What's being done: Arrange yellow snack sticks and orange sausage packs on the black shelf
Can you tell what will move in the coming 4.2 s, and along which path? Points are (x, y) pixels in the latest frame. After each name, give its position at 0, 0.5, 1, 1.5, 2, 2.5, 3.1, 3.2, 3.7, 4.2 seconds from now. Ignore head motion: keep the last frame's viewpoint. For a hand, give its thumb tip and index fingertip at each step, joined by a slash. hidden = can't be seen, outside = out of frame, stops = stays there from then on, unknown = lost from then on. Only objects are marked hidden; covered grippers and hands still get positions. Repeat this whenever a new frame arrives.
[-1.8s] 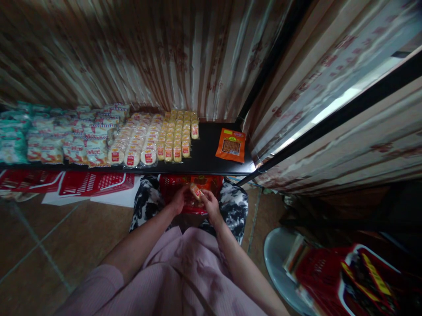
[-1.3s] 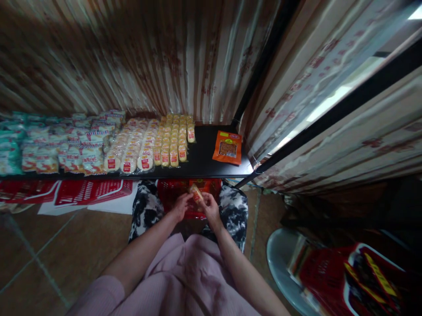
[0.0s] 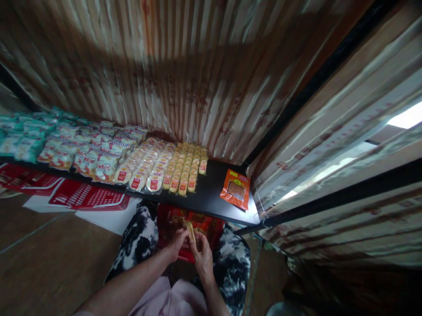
yellow wrapped snack stick: (191, 233) (199, 232) (199, 230) (201, 225) (207, 210) (209, 194) (206, 183) (206, 182) (204, 177) (202, 174)
left hand: (192, 231)/(193, 234) (201, 230)/(197, 231) (200, 235)/(198, 232) (200, 228)/(196, 226) (200, 213)/(204, 210) (203, 202)/(206, 195) (207, 193)/(208, 188) (207, 192)/(208, 186) (207, 186)/(207, 181) (208, 184)/(207, 179)
right hand: (193, 240)/(194, 235) (197, 239)/(198, 235) (201, 237)/(201, 231) (201, 231)/(203, 225) (209, 216)/(210, 211) (210, 200)/(210, 196) (208, 188)/(207, 184) (208, 186)/(207, 182) (207, 181)/(206, 176) (206, 178)/(205, 174)

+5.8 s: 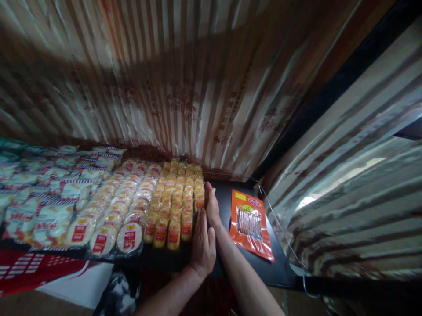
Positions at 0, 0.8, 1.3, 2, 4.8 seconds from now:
left hand: (210, 230)/(205, 212) (207, 229)/(203, 213) (208, 229)/(203, 212) (214, 236)/(213, 216) (186, 291)/(188, 297)

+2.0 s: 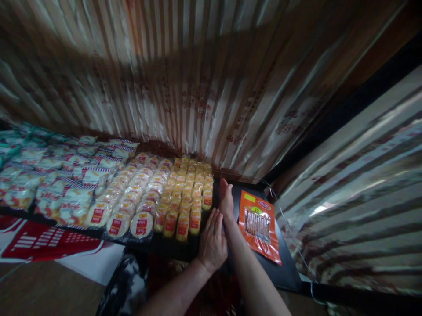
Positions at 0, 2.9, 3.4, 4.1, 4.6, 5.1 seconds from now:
yellow wrapped snack stick: hidden hidden (191, 300) (194, 291) (199, 296) (203, 304)
left hand: (221, 232)/(222, 213) (189, 281)/(191, 286) (185, 285)/(189, 279) (187, 285)/(188, 280) (192, 293)/(192, 290) (195, 301)/(194, 282)

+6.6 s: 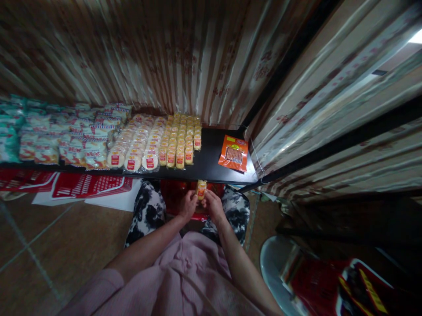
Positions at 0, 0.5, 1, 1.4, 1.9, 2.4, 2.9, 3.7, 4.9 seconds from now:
yellow wrapped snack stick: (201, 190) (201, 187) (199, 182) (199, 183) (203, 181) (202, 180) (203, 180) (206, 175) (215, 149)
left hand: (196, 196)/(198, 194) (197, 193)/(198, 192) (195, 188)/(196, 189) (197, 188)/(198, 189) (199, 184)/(201, 187) (201, 185)/(200, 186) (201, 186)/(202, 186) (203, 179)/(203, 180) (209, 157)/(212, 154)
right hand: (204, 192)/(202, 192) (202, 191)/(201, 188) (200, 187)/(202, 184) (201, 188)/(203, 185) (204, 185)/(205, 183) (206, 186)/(206, 182) (207, 186)/(207, 182) (211, 182)/(209, 180) (216, 153)/(216, 152)

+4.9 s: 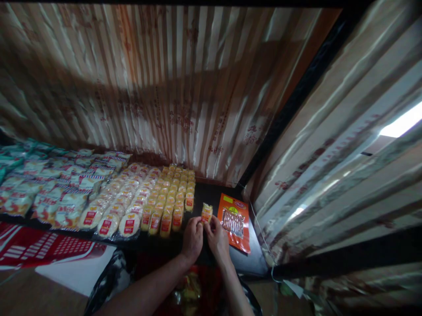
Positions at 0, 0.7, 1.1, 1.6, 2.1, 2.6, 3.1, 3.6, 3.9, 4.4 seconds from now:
yellow wrapped snack stick: (206, 214) (207, 191) (204, 187) (200, 204) (190, 204) stops
left hand: (198, 224)/(203, 219) (206, 198)/(208, 195) (206, 195)/(209, 193) (201, 220)/(201, 211) (194, 222)/(192, 211) (195, 224)/(195, 211) (195, 226)/(196, 214) stops
right hand: (207, 221)/(207, 216) (208, 197)/(208, 193) (207, 194)/(206, 189) (201, 210)/(201, 206) (194, 214)/(193, 206) (194, 215)/(193, 208) (194, 215)/(193, 212) (193, 216)/(192, 210) (197, 212)/(194, 208) (196, 208)/(194, 206)

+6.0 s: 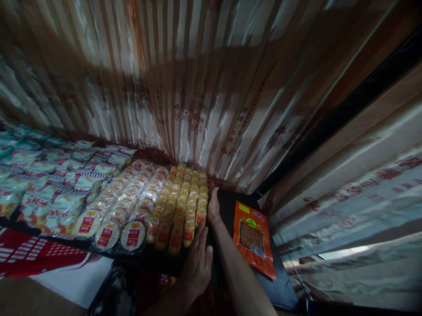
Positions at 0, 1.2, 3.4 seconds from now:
left hand: (208, 248)/(207, 229) (209, 250)/(209, 230) outside
right hand: (217, 189)/(209, 182) (227, 195)/(218, 188) outside

